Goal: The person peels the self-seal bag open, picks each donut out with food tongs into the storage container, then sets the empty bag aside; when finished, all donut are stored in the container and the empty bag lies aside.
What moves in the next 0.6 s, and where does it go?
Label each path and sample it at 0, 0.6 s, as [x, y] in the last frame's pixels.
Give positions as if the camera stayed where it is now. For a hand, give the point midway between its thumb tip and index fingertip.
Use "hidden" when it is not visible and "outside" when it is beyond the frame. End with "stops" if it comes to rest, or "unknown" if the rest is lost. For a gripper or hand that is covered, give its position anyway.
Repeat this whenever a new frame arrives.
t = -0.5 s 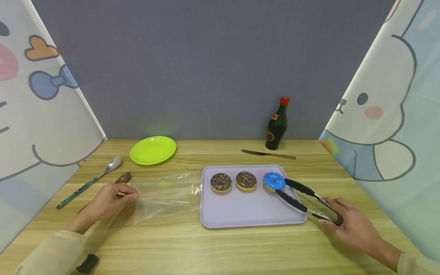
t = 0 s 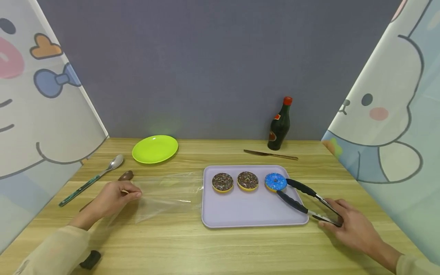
black-tipped metal food tongs: [311, 202] [318, 192]
right hand: [326, 216] [333, 205]

